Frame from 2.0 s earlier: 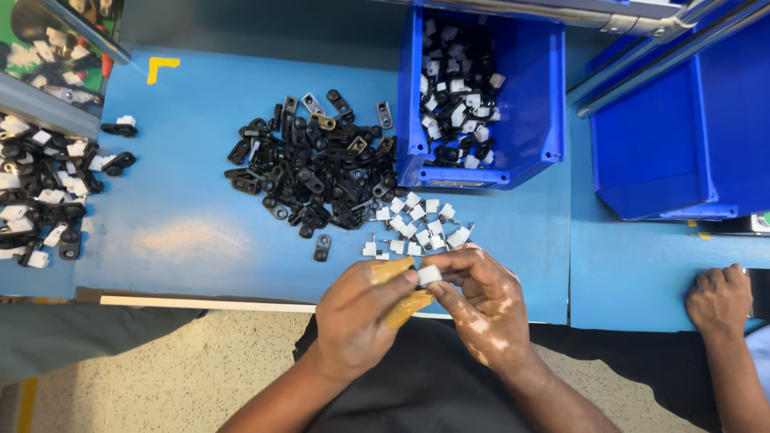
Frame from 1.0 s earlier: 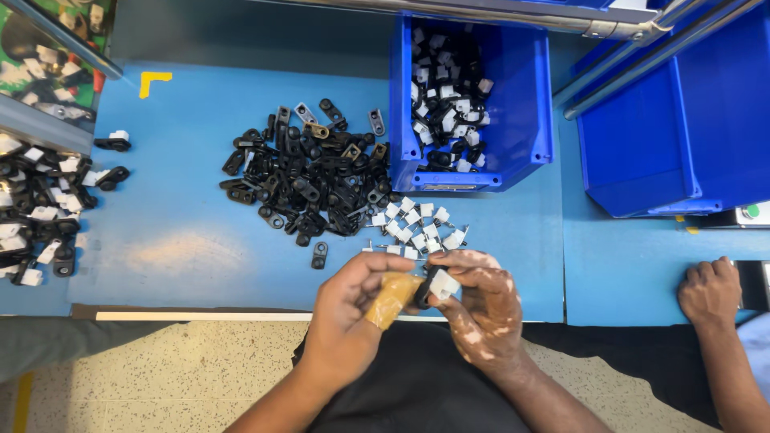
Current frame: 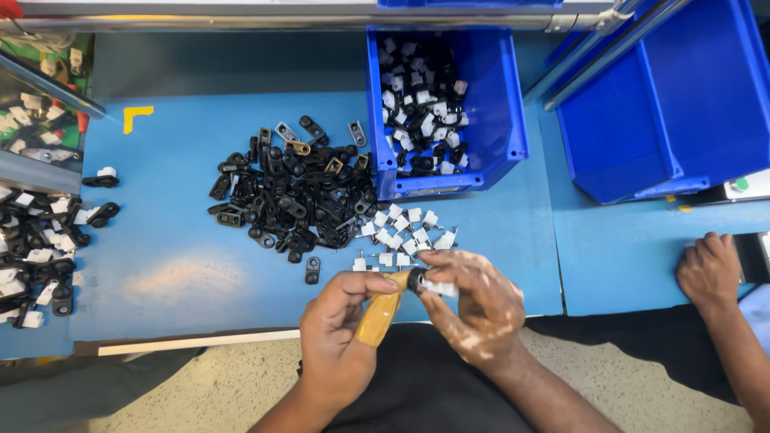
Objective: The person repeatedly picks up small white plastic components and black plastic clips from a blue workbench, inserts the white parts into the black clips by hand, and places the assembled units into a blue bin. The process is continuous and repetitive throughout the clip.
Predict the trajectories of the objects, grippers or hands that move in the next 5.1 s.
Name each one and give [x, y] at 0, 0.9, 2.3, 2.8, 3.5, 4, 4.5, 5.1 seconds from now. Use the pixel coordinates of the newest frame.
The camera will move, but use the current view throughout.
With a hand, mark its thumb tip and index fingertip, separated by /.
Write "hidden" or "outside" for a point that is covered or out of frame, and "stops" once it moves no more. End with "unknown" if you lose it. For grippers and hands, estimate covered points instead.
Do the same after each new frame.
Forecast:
white plastic component: [439, 286] [428, 321] hidden hidden hidden hidden hidden hidden
black plastic clip: [416, 280] [432, 298] hidden hidden hidden hidden hidden hidden
white plastic component: hidden hidden [427, 271] [415, 279] [419, 304] [417, 302] [417, 302] [440, 331]
black plastic clip: [312, 271] [312, 271] [358, 287] [399, 294] [402, 311] [404, 310] [403, 311] [414, 314]
left hand: [393, 299]/[388, 273] [420, 297]/[417, 276] [377, 277]/[374, 261] [386, 281]/[400, 273] [392, 293]/[403, 293] [400, 327]/[402, 308] [397, 311]/[388, 290] [404, 326]/[390, 297]
right hand: [419, 290]/[433, 266] [411, 335]/[451, 294] [431, 281]/[431, 267] [420, 286]/[421, 272] [432, 306]/[419, 297] [419, 316]/[419, 288] [405, 324]/[423, 296] [404, 345]/[421, 327]

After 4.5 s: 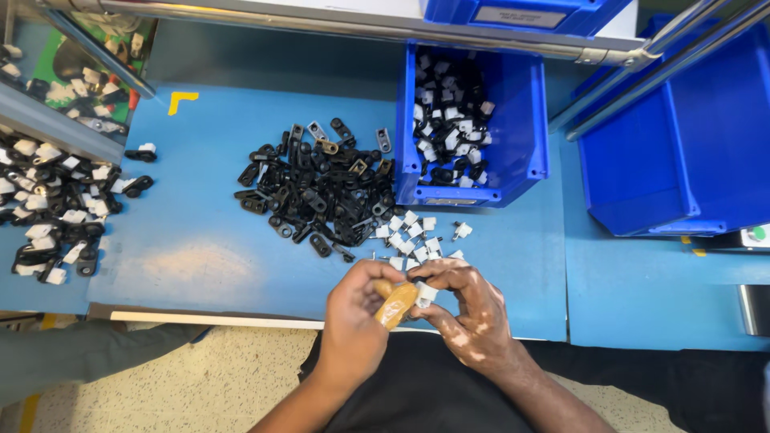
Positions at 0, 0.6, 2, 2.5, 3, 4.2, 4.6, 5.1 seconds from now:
white plastic component: [426, 293] [445, 325] [437, 328] [488, 351] hidden hidden hidden hidden
black plastic clip: [411, 301] [423, 304] [441, 297] hidden hidden hidden hidden hidden
white plastic component: [463, 230] [463, 230] [463, 230] [463, 230] [463, 230] [400, 277] [399, 273] [394, 268]
left hand: [406, 301]/[400, 279] [411, 315]/[401, 286] [425, 323]/[420, 293] [384, 260]/[396, 254] [364, 231]/[367, 206] [377, 297]/[384, 276] [368, 282]/[376, 269] [373, 256]/[389, 263]
right hand: [412, 314]/[432, 288] [408, 333]/[427, 318] [399, 353]/[448, 307] [486, 339]/[482, 308] [476, 242]/[488, 225] [398, 287]/[396, 266] [400, 287]/[401, 264] [407, 272]/[394, 259]

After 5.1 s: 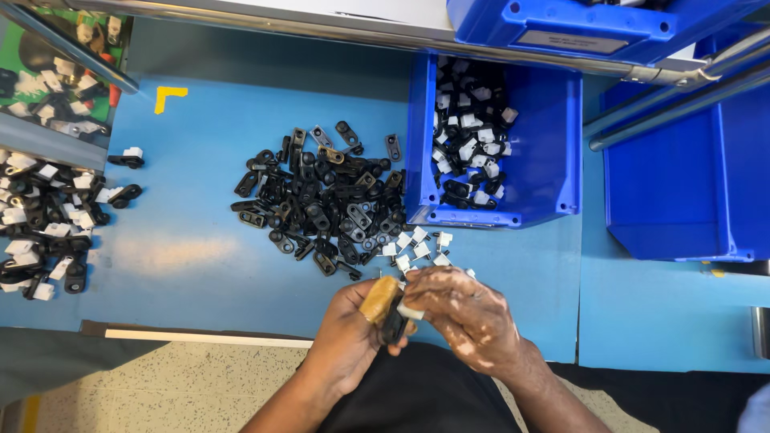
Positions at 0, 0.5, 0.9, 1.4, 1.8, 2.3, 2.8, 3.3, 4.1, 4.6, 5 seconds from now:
white plastic component: [411, 310] [419, 325] [424, 317] [430, 313] [446, 326] [442, 327] [455, 328] [417, 346] [434, 377] hidden hidden
black plastic clip: [392, 322] [401, 334] [412, 329] [421, 328] [432, 337] [432, 331] [429, 337] [404, 325] [424, 352] hidden hidden
left hand: [386, 289]/[402, 296] [393, 317]/[401, 318] [408, 348]/[410, 319] [421, 327]/[419, 296] [414, 334]/[416, 307] [419, 336]/[402, 320] [403, 348]/[397, 328] [405, 338]/[387, 313] [360, 312]/[376, 303] [356, 287]/[350, 273] [345, 262]/[353, 255]
right hand: [424, 313]/[412, 302] [428, 329]/[417, 320] [424, 337]/[423, 311] [428, 337]/[444, 310] [437, 345]/[464, 314] [431, 355]/[448, 328] [434, 349]/[446, 336] [406, 370]/[433, 334] [425, 401]/[432, 363] [481, 277]/[496, 251] [455, 293]/[461, 280]

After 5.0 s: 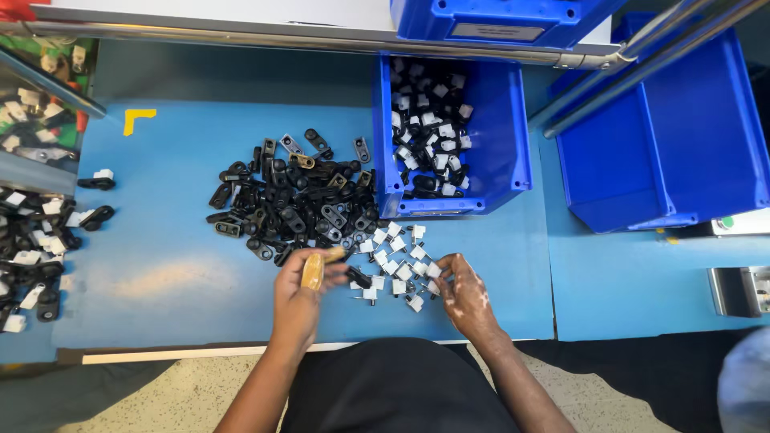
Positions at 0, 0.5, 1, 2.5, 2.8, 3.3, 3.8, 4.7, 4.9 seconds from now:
white plastic component: [434, 271] [445, 268] [433, 279] [424, 305] [433, 314] [417, 313] [404, 331] [456, 381] [456, 166]
black plastic clip: [359, 278] [372, 253] [391, 287] [407, 311] [406, 317] [400, 306] [398, 307] [451, 343] [467, 157]
left hand: [323, 261]/[331, 253] [364, 268]/[354, 248] [384, 282]/[391, 263] [395, 315]/[398, 283] [395, 313]/[397, 288] [393, 310]/[382, 283] [383, 304]/[384, 280] [349, 288]/[357, 265] [308, 271]/[308, 253]
right hand: [438, 282]/[442, 269] [438, 278]/[438, 260] [433, 287]/[434, 266] [413, 320]/[434, 290] [411, 326]/[429, 301] [402, 313]/[410, 295] [390, 344]/[409, 311] [449, 394]/[455, 343] [445, 231]/[477, 194]

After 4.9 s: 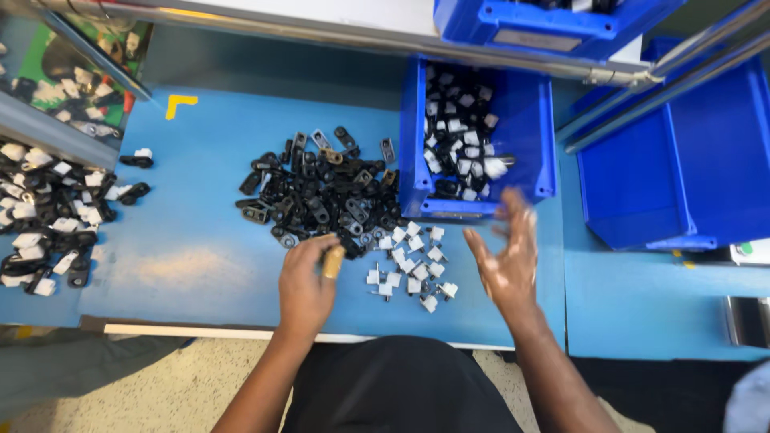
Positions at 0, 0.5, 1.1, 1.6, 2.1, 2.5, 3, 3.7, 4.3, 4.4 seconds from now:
white plastic component: [449, 290] [465, 280] [453, 280] [433, 280] [432, 307] [447, 292] [443, 314] [453, 306] [465, 314] [476, 315]
black plastic clip: hidden [348, 245] [395, 270] [402, 293] [406, 308] [426, 297] [428, 317] [433, 310] stops
left hand: [334, 256]/[337, 238] [349, 255]/[354, 231] [390, 286]/[395, 260] [395, 284]/[410, 268] [401, 291]/[412, 296] [422, 313]/[430, 284] [423, 336]/[432, 300] [411, 317]/[422, 290] [420, 309]/[419, 286] [415, 311]/[420, 288]
right hand: [476, 231]/[512, 198] [451, 289]/[458, 274] [443, 298]/[450, 271] [430, 299]/[433, 283] [433, 313]/[428, 302] [436, 306]/[444, 280] [445, 330]/[447, 302] [446, 322]/[460, 299] [443, 324]/[458, 298] [443, 322]/[453, 306]

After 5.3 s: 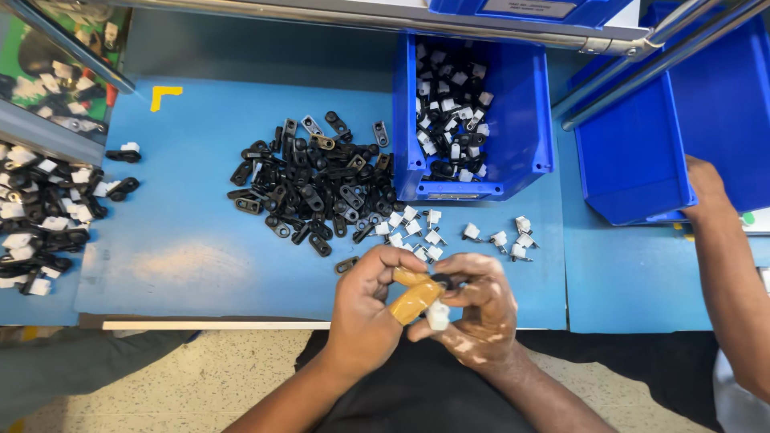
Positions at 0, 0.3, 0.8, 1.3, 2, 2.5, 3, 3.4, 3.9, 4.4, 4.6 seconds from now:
white plastic component: [438, 315] [439, 324] [452, 358] hidden hidden hidden hidden hidden hidden hidden hidden
black plastic clip: [440, 286] [450, 297] [460, 336] hidden hidden hidden hidden hidden hidden hidden hidden
white plastic component: hidden hidden [428, 283] [430, 288] [433, 279] [438, 283] [438, 291] [462, 299] [464, 320] [434, 310] [433, 320]
black plastic clip: [346, 263] [346, 263] [346, 263] [361, 266] [410, 289] [429, 287] [424, 296] [439, 298] [441, 298] [431, 285] [445, 292]
left hand: [428, 292]/[419, 265] [434, 302]/[425, 265] [394, 272]/[413, 265] [353, 277]/[365, 253] [399, 283]/[417, 276] [420, 306]/[429, 283] [403, 295]/[415, 267] [409, 300]/[404, 281] [431, 309]/[416, 283] [409, 276]/[414, 258] [434, 292]/[430, 278]
right hand: [411, 338]/[446, 291] [404, 347]/[454, 313] [443, 368]/[460, 335] [447, 285]/[438, 278] [435, 288]/[438, 270] [437, 297]/[440, 273] [429, 315]/[449, 279] [442, 306]/[474, 280] [432, 316]/[436, 313] [419, 327]/[441, 293] [415, 333]/[445, 304]

